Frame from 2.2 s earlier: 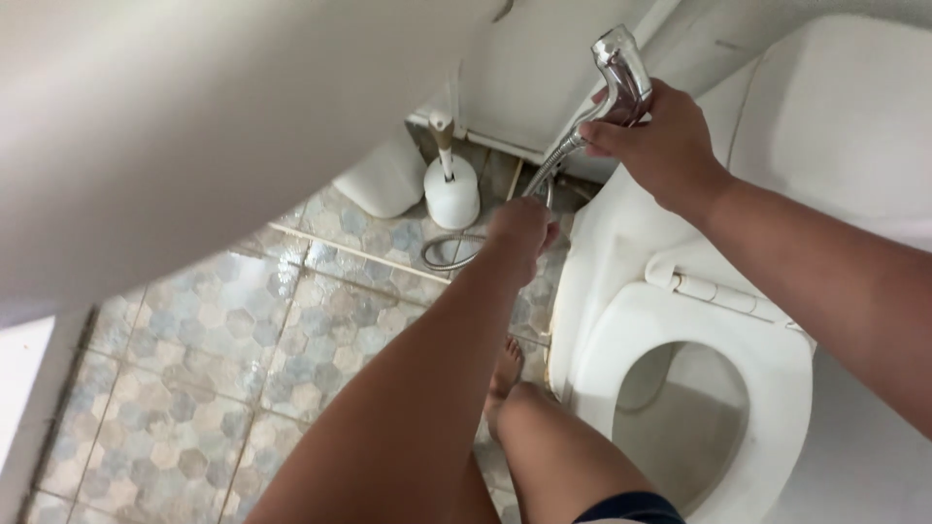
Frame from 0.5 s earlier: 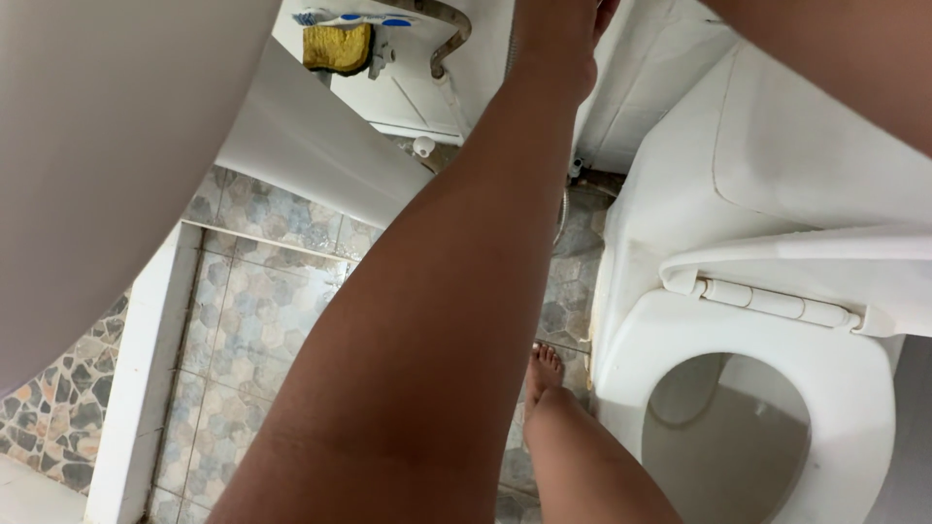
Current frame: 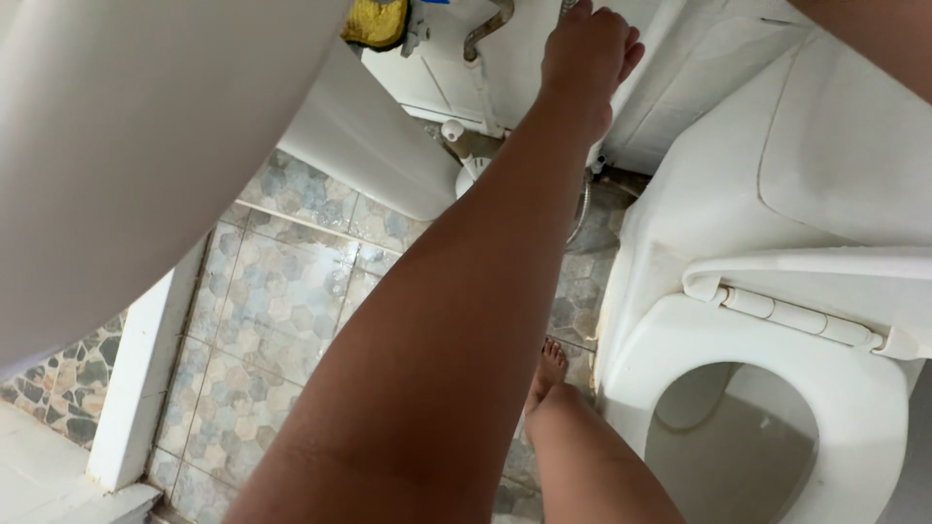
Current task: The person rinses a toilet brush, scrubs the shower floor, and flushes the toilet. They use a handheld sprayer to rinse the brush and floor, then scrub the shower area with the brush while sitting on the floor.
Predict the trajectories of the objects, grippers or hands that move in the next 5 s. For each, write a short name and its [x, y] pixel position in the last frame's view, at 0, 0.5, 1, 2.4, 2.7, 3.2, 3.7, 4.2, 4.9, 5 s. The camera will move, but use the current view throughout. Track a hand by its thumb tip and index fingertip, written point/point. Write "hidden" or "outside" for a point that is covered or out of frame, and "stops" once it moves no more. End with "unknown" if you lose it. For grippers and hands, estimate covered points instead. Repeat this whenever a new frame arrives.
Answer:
white toilet lid: [830, 284] [830, 284] [830, 284] [830, 284] [830, 284] [830, 284] outside outside outside outside
left hand: [608, 32]/outside [638, 25]/outside [773, 232]/[751, 214] outside outside outside outside outside outside outside

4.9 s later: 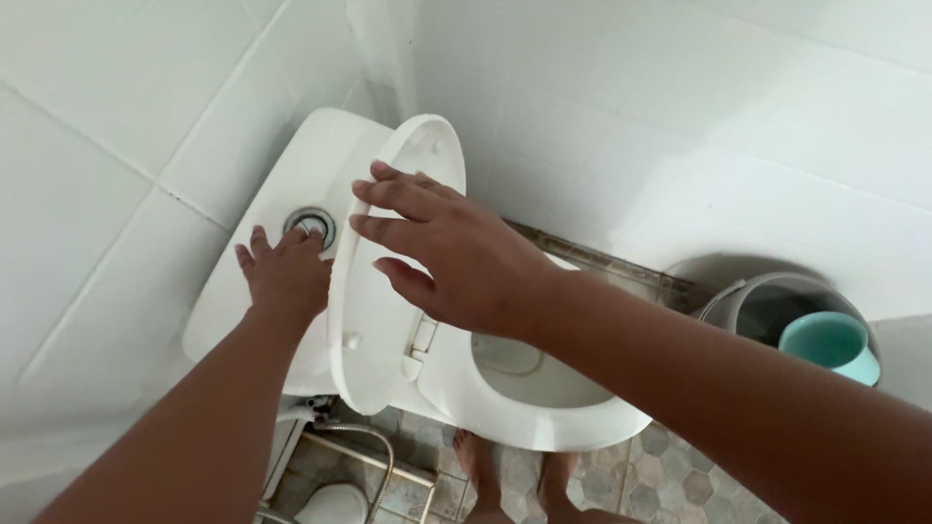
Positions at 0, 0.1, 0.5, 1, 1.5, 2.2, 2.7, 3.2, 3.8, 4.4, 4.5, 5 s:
white toilet lid: [387, 265] [389, 263] [387, 260] [392, 255] [390, 256] [386, 254] [390, 256] [389, 256] [392, 255] [396, 253] stops
left hand: [334, 256]/[314, 229] [330, 255]/[319, 235] [327, 247]/[318, 255] [323, 253]/[318, 251] [317, 257]/[320, 249] [338, 256]/[318, 251] [322, 258]/[317, 249] [326, 260]/[320, 247] [331, 257]/[325, 246] [310, 261]/[325, 247] [310, 261]/[325, 247] [314, 258]/[322, 229]
right hand: [381, 262]/[350, 216] [383, 260]/[351, 214] [392, 258]/[353, 218] [397, 252]/[354, 218] [400, 250]/[357, 218] [407, 251]/[358, 219] [413, 247]/[362, 219] [416, 246]/[364, 217] stops

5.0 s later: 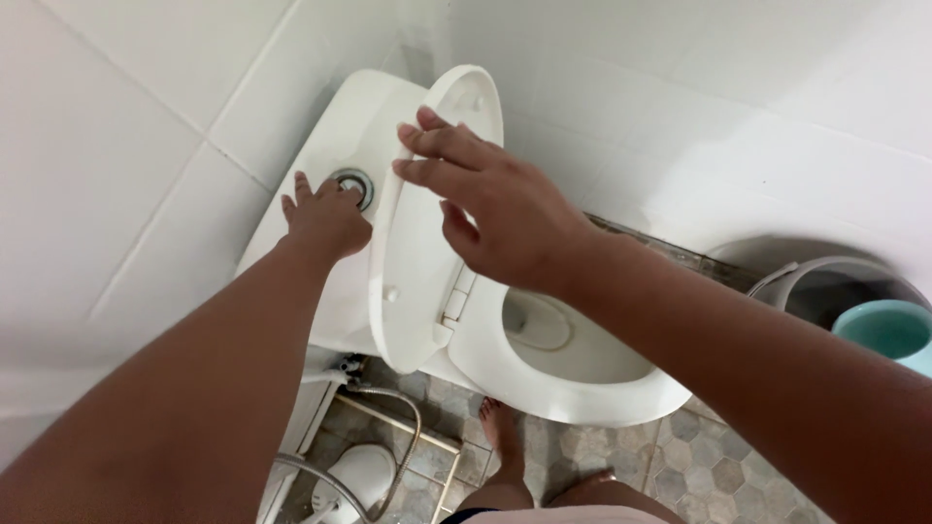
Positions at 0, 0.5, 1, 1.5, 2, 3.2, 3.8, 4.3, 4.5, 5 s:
white toilet lid: [427, 220] [423, 223] [428, 288] stops
left hand: [347, 222]/[355, 196] [344, 207]/[348, 229] [381, 444]/[391, 434] outside outside outside outside [281, 473]/[269, 466] [245, 475]/[226, 466] [258, 485]/[248, 471]
right hand: [452, 199]/[394, 165] [475, 219]/[416, 180] [569, 405]/[560, 400] outside outside outside outside [231, 498]/[239, 475] [168, 485]/[154, 439] [118, 490]/[109, 449]

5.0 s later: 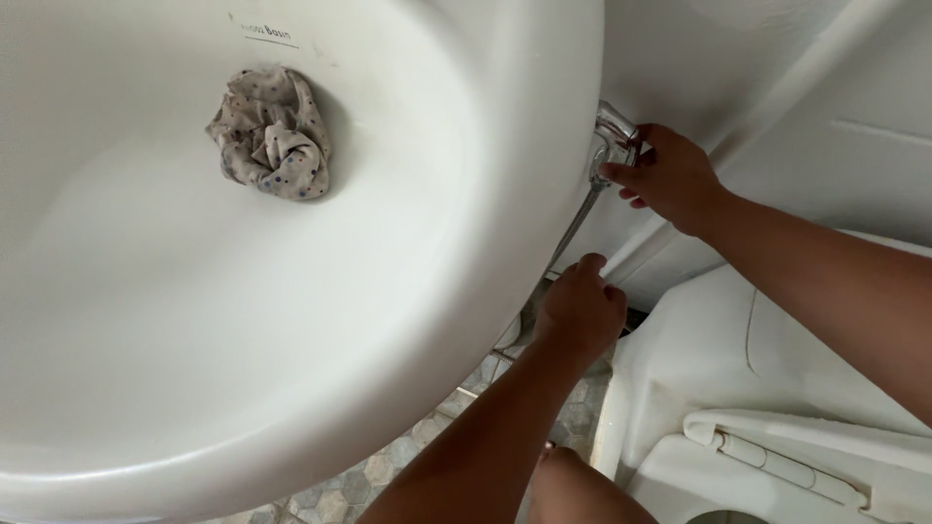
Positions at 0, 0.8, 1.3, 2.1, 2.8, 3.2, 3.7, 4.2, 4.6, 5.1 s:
chrome handheld bidet sprayer: [617, 134] [688, 220] outside outside outside outside outside outside outside outside
left hand: [608, 286]/[602, 266] [642, 330]/[620, 283] outside outside outside outside outside outside outside outside
right hand: [602, 168]/[625, 148] [640, 245]/[668, 259] outside outside outside outside outside outside outside outside

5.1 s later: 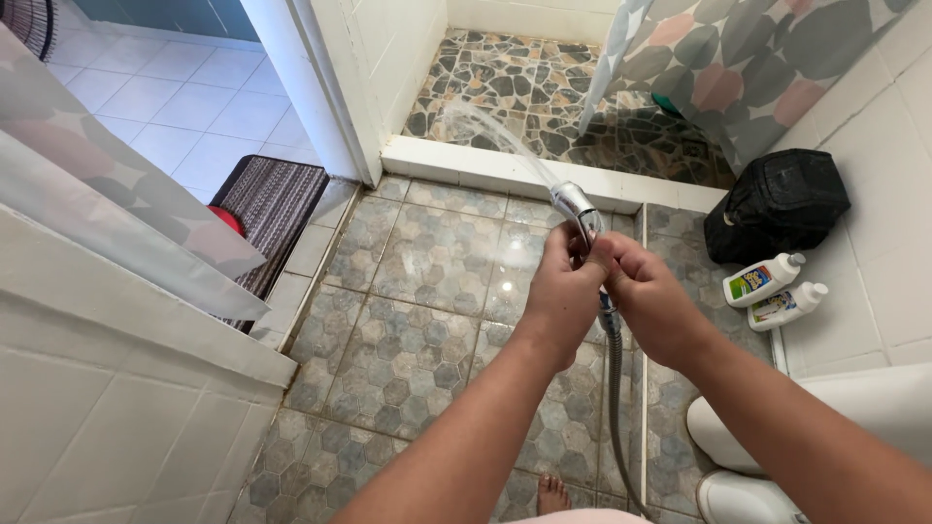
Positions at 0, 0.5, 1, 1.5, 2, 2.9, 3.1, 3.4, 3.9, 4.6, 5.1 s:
chrome handheld bidet sprayer: [585, 221] [612, 203] [613, 198] [637, 212] [678, 229] [731, 257] [744, 260] [749, 266] [710, 300] [681, 288] [601, 261]
left hand: [612, 234]/[596, 228] [637, 226]/[626, 213] [642, 224]/[626, 202] [662, 238]/[649, 218] [700, 255]/[689, 244] [749, 282]/[738, 272] [762, 286]/[752, 279] [771, 297]/[759, 295] [728, 319]/[720, 318] [700, 307]/[691, 301] [623, 275]/[608, 263]
right hand: [592, 241]/[567, 242] [621, 239]/[597, 225] [615, 240]/[596, 219] [644, 250]/[620, 233] [683, 261]/[655, 255] [739, 288]/[706, 282] [751, 288]/[717, 285] [758, 297]/[728, 300] [713, 330]/[689, 311] [689, 318]/[665, 296] [617, 283]/[593, 271]

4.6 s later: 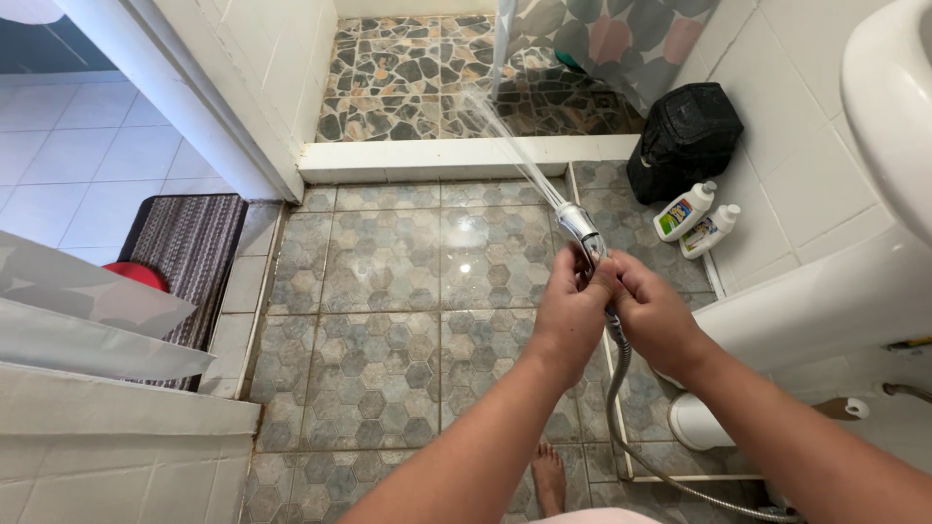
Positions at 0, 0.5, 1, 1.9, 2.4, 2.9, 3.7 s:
chrome handheld bidet sprayer: [590, 243] [512, 234] [554, 228] [732, 265] [694, 256] [562, 235] [519, 307]
left hand: [608, 258]/[602, 253] [533, 244]/[521, 234] [573, 240]/[564, 235] [742, 285]/[734, 288] [708, 278]/[699, 278] [581, 248]/[568, 241] [535, 321]/[534, 317]
right hand: [603, 270]/[578, 253] [532, 252]/[509, 245] [569, 253]/[545, 242] [735, 310]/[708, 299] [700, 292]/[673, 288] [575, 256]/[556, 257] [526, 334]/[508, 334]

